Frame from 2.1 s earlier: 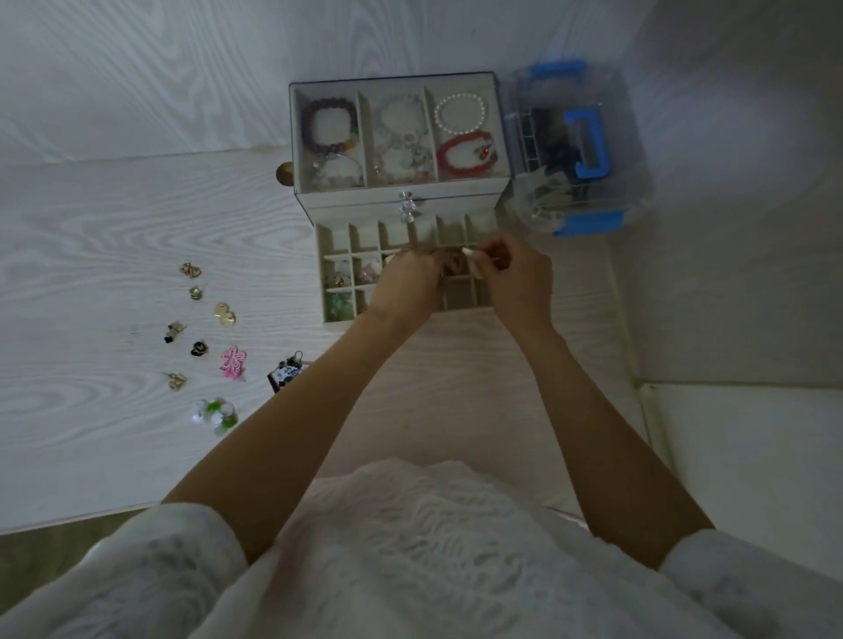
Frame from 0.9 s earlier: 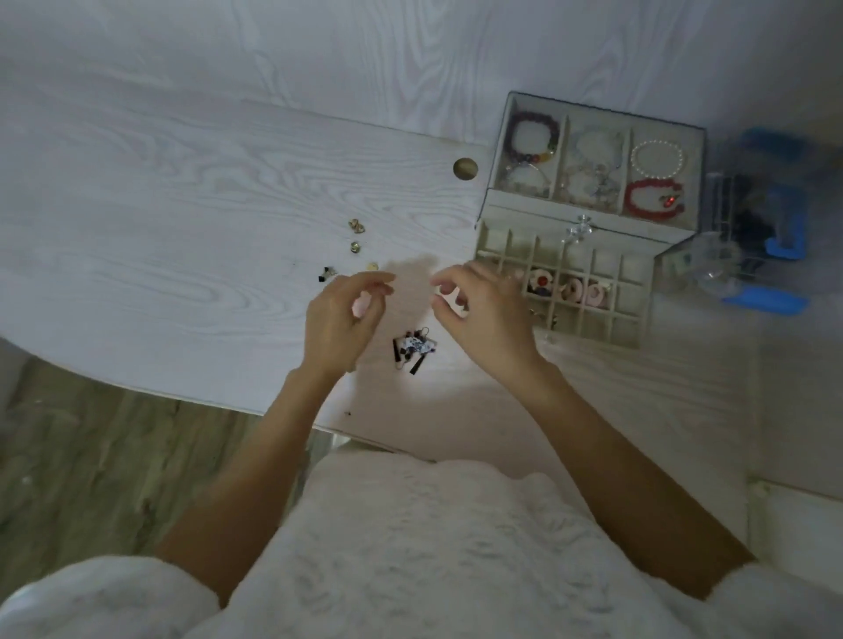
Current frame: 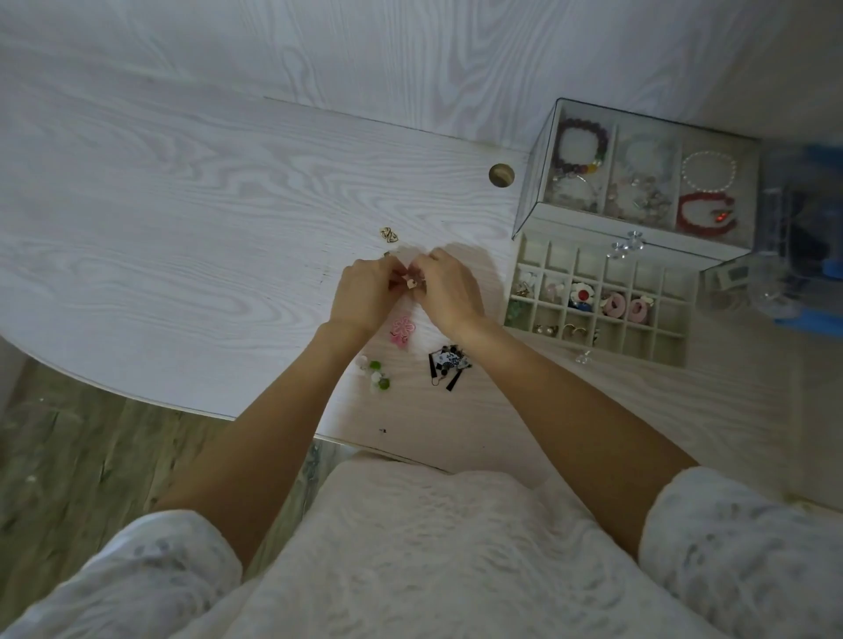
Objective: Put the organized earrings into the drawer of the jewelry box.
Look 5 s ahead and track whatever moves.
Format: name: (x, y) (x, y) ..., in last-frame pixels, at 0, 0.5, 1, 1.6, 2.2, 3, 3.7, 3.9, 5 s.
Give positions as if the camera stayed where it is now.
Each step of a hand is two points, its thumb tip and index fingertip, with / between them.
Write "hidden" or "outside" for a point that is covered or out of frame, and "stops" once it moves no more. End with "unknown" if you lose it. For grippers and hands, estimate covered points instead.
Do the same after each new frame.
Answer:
flat shiny gold earrings: (410, 279) (419, 285) (432, 289) (574, 281) (555, 260) stops
small gold stud earrings: (388, 256) (386, 255) (383, 259) (454, 259) (528, 258) stops
black and white tassel earring: (443, 362) (443, 362) (443, 362) (443, 362) (443, 362) (443, 362) (447, 377) (449, 378) (639, 345)
black and white tassel earring: (456, 364) (456, 364) (456, 364) (456, 364) (456, 364) (458, 362) (506, 388) (529, 392) (707, 345)
left hand: (406, 280)/(404, 272) (391, 259)/(391, 247) (389, 257)/(388, 257) (536, 253)/(541, 248) (512, 282)/(507, 267) (410, 337)/(410, 314) (452, 381)/(446, 370) (452, 383)/(451, 376) (631, 354)/(646, 334)
right hand: (416, 285)/(412, 269) (412, 288)/(418, 279) (434, 290)/(435, 286) (559, 277)/(561, 272) (567, 256)/(559, 255) (469, 363)/(457, 334) (514, 393)/(518, 382) (537, 396)/(541, 392) (699, 342)/(694, 334)

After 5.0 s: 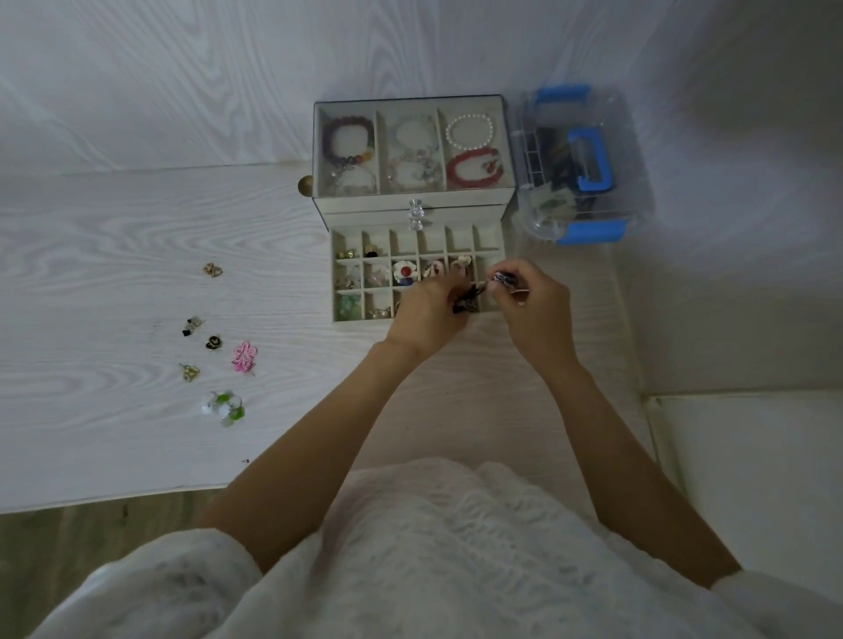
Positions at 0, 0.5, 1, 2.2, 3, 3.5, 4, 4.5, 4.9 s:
black and white tassel earring: (502, 281) (476, 286) (461, 303) hidden (465, 299) stops
bright pink flower earring: (242, 360) (242, 360) (242, 360) hidden (263, 359) (293, 331) (304, 330) (318, 313) (391, 233)
bright pink flower earring: (246, 350) (246, 350) (246, 350) hidden (282, 353) (343, 359) (356, 349) (417, 247) (410, 246)
left hand: (457, 310)/(468, 288) (443, 310)/(448, 301) (439, 316)/(447, 312) (268, 361)/(277, 341) (262, 358)/(255, 354) (300, 352)/(291, 336) (309, 341)/(303, 323) (324, 317)/(319, 313) (396, 235)/(391, 224)
right hand: (495, 280)/(488, 274) (470, 287)/(472, 275) (467, 297)/(462, 294) (402, 317)/(387, 307) (276, 357)/(280, 345) (337, 357)/(331, 353) (347, 351)/(345, 347) (405, 251)/(400, 240) (423, 254)/(411, 239)

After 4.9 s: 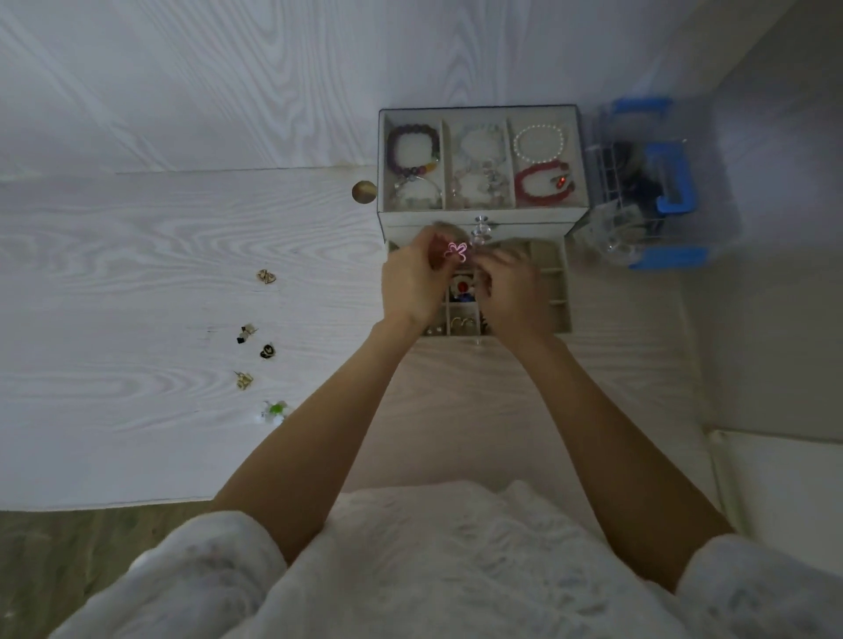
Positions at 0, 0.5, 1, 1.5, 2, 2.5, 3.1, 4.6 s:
black and gold square earrings: (245, 333) (245, 333) (245, 333) (245, 333) (245, 333) (245, 333) (263, 343) hidden
black heart earrings: (267, 350) (267, 350) (267, 350) (267, 350) (267, 350) (267, 350) (326, 364) (552, 319)
left hand: (461, 253)/(457, 241) (441, 279)/(461, 247) (443, 284)/(455, 264) (443, 284)/(453, 258) (352, 319)/(364, 311) (249, 348)/(239, 314) (269, 350)/(267, 344) (549, 279)/(550, 271)
right hand: (485, 271)/(471, 254) (490, 280)/(478, 263) (477, 273)/(471, 248) (476, 279)/(473, 253) (426, 323)/(417, 319) (279, 362)/(254, 342) (325, 360)/(330, 359) (568, 324)/(563, 314)

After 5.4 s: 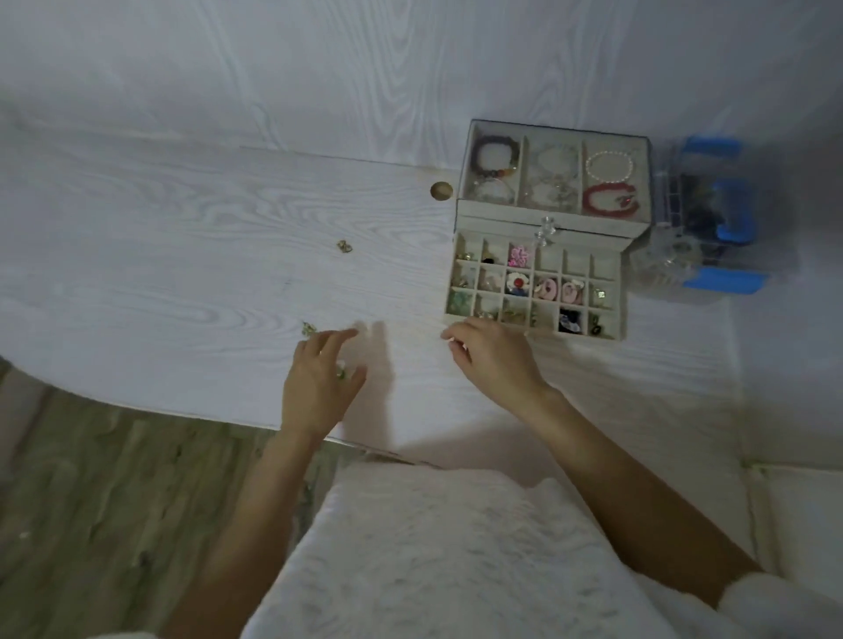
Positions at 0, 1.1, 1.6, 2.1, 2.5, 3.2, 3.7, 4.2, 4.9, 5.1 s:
gold knot earrings: (345, 246) (376, 312) (500, 325) (569, 267) stops
green and white flower earrings: (340, 373) (350, 359) (387, 338) (415, 307) (545, 265) (548, 266) (547, 255) stops
left hand: (362, 370)/(354, 335) (351, 364)/(353, 350) (396, 346)/(399, 332) (427, 314)/(427, 302) (537, 270)/(546, 259) (546, 268)/(550, 257) (544, 276)/(541, 258) (526, 290)/(535, 280) (292, 341)/(299, 322) (299, 331)/(305, 325)
right hand: (454, 336)/(443, 330) (368, 314)/(367, 310) (494, 321)/(490, 309) (586, 264)/(578, 251) (613, 327)/(612, 313) (607, 353)/(607, 332) (606, 354)/(606, 333) (607, 348)/(606, 328) (312, 336)/(303, 306) (315, 325)/(311, 304)

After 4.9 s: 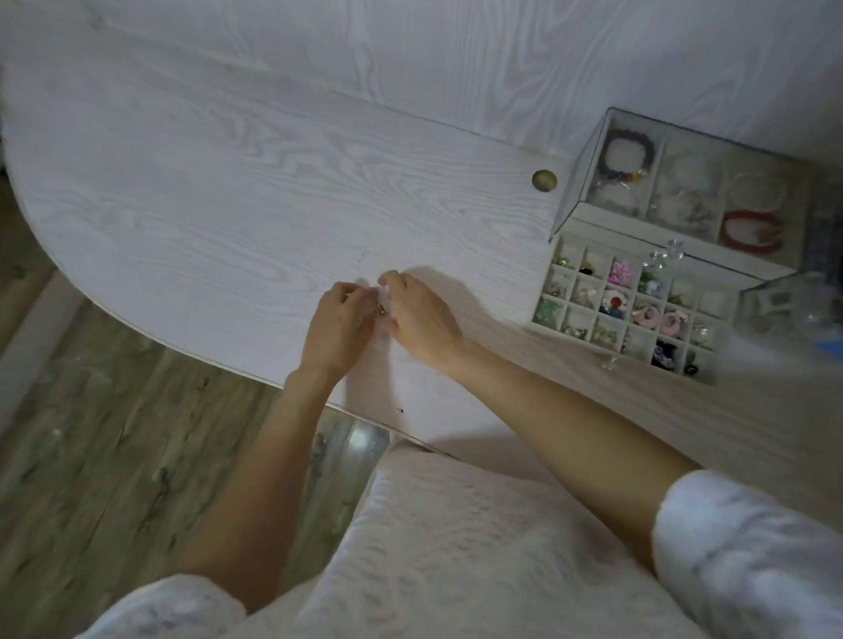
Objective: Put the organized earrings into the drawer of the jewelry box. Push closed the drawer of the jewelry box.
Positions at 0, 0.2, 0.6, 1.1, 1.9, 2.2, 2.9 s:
jewelry box drawer with compartments: (631, 308) (631, 308) (631, 308) (631, 308) (632, 291) (639, 282) (637, 264)
round pale pink earring: (645, 315) (645, 315) (645, 315) (645, 315) (645, 315) (657, 281) hidden
round pale pink earring: (673, 323) (673, 323) (673, 323) (673, 323) (673, 323) (684, 288) hidden
black and white tassel earring: (663, 354) (663, 354) (663, 354) (663, 354) (663, 354) (675, 319) hidden
black and white tassel earring: (666, 356) (666, 356) (666, 356) (666, 356) (666, 356) (679, 322) hidden
black and gold square earrings: (703, 332) (703, 332) (703, 332) (703, 332) (703, 332) (714, 294) hidden
black heart earrings: (690, 365) (690, 365) (690, 365) (690, 365) (690, 365) (704, 327) hidden
gold cluster earrings: (382, 311) (386, 305) (439, 329) (691, 322) (716, 295) hidden hidden
left hand: (367, 318)/(376, 298) (376, 309)/(382, 303) (431, 337)/(429, 331) (586, 333)/(594, 313) (576, 319)/(578, 309) (563, 308)/(537, 247) (578, 235)/(558, 210)
right hand: (389, 318)/(385, 284) (393, 306)/(392, 282) (446, 325)/(442, 316) (689, 322)/(693, 322) (687, 389)/(714, 370) (693, 352)/(731, 337) (671, 325)/(699, 289)

